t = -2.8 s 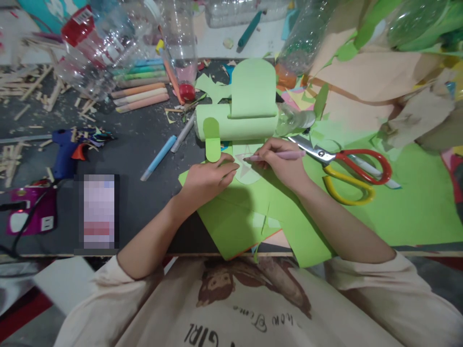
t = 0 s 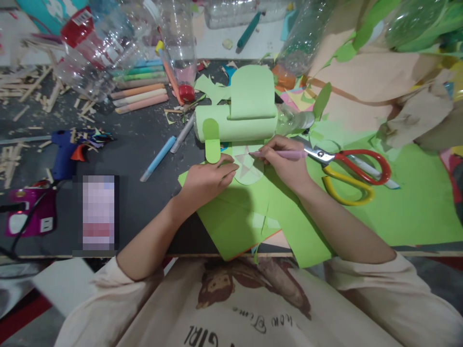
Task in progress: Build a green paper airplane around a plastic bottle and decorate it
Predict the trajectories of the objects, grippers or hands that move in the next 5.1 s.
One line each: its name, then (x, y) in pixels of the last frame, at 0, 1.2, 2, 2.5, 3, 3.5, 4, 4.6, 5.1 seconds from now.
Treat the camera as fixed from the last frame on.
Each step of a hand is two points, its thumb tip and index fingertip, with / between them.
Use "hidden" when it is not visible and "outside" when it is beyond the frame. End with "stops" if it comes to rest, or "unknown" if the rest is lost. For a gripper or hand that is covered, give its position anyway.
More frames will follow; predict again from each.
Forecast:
pink marker pen: (278, 154) (274, 162) (273, 163) (274, 163) (276, 163) (278, 162) (277, 160) (282, 158) (284, 159)
right hand: (260, 151)/(264, 159) (252, 160)/(256, 163) (252, 161)/(256, 166) (254, 161)/(259, 166) (256, 161)/(259, 168) (259, 158)/(264, 167) (257, 157)/(262, 163) (259, 159)/(266, 165) (264, 160)/(268, 166)

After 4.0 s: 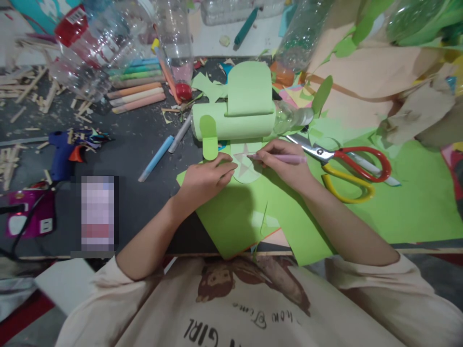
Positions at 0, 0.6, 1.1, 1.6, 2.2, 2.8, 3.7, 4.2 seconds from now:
pink marker pen: (276, 158) (281, 156) (283, 157) (277, 168) (276, 168) (271, 163) stops
right hand: (256, 156)/(260, 162) (258, 158)/(264, 164) (262, 158)/(267, 165) (257, 164)/(263, 172) (256, 164)/(262, 172) (251, 161)/(256, 168) (251, 160)/(256, 167) (254, 162)/(260, 169)

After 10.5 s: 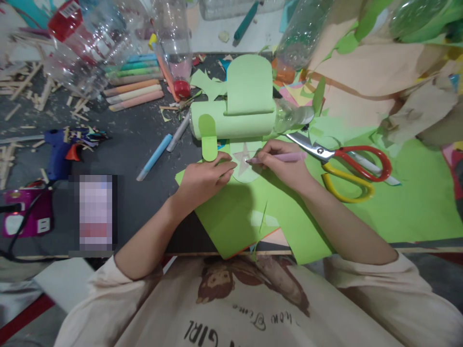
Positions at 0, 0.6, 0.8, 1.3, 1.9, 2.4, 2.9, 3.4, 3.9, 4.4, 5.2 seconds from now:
pink marker pen: (276, 158) (275, 158) (275, 157) (278, 158) (280, 155) (284, 154) (279, 155) (284, 156) (286, 164) (285, 163) (280, 160)
right hand: (254, 158)/(261, 164) (255, 157)/(262, 165) (256, 156)/(262, 163) (259, 157)/(262, 164) (261, 153)/(264, 159) (262, 152)/(260, 154) (256, 158)/(257, 161) (259, 162)/(261, 167) (261, 161)/(264, 161) (261, 162)/(262, 165) (256, 159)/(255, 161)

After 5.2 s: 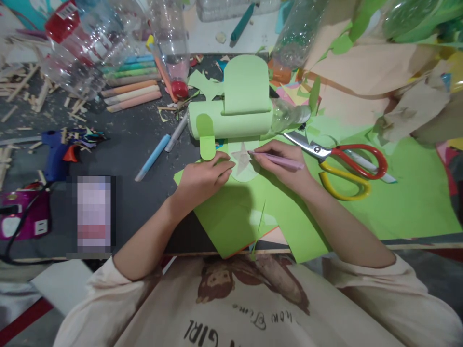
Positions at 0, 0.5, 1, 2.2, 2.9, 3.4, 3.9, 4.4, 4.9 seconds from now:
right hand: (254, 159)/(252, 160) (261, 157)/(263, 162) (255, 159)/(253, 160) (259, 154)/(263, 161) (260, 155)/(264, 161) (256, 158)/(257, 161) (257, 158)/(259, 162) (257, 159)/(259, 164) (252, 161)/(256, 165)

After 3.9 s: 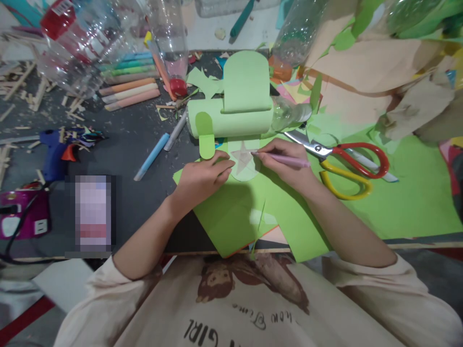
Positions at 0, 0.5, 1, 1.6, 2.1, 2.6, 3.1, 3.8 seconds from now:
left hand: (230, 169)/(231, 166) (229, 168)/(230, 165) (229, 168)/(230, 164) (231, 171)/(233, 168) (244, 195)/(249, 183) (241, 198)/(248, 183) (241, 199)/(246, 191) (242, 199)/(246, 192)

